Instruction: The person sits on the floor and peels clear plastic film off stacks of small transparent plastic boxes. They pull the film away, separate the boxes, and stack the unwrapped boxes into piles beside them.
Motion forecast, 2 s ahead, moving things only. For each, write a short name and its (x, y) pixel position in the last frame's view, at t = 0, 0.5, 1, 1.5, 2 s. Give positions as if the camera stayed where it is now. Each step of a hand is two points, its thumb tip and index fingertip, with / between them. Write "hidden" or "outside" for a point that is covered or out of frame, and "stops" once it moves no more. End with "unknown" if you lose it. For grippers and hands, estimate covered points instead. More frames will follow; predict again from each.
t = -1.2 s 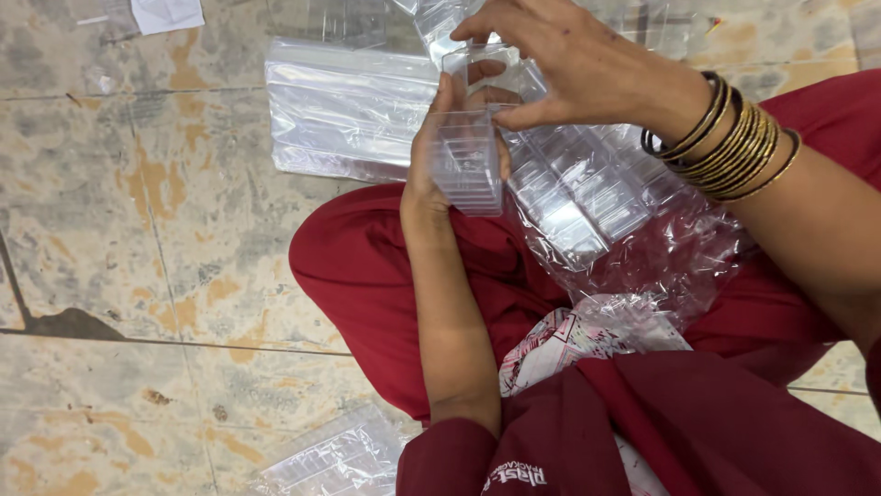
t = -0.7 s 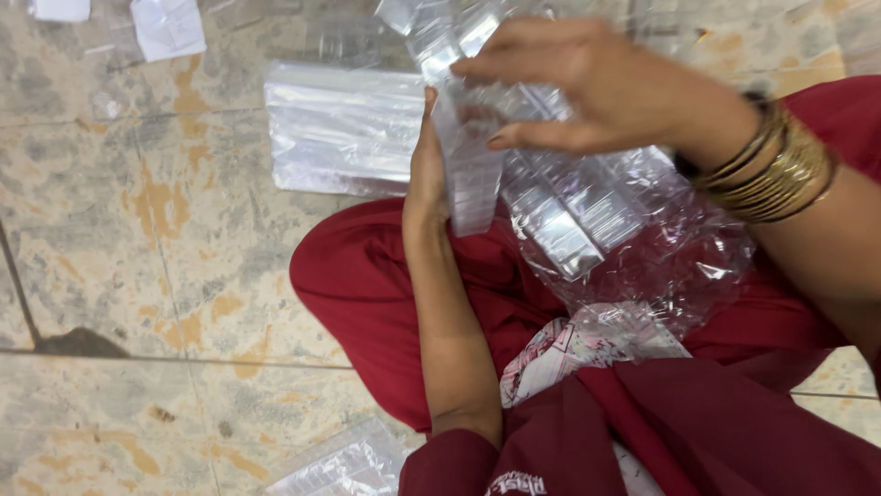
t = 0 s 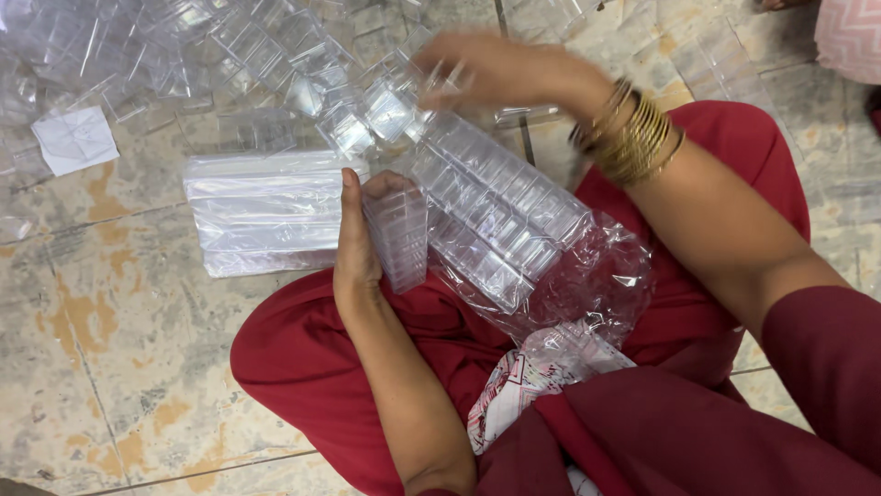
small clear plastic box: hidden hidden hidden (388, 162) (397, 185)
left hand: (338, 174)/(408, 194) (357, 168)/(408, 183) (368, 168)/(392, 134) (336, 163)/(389, 153) (355, 162)/(388, 147)

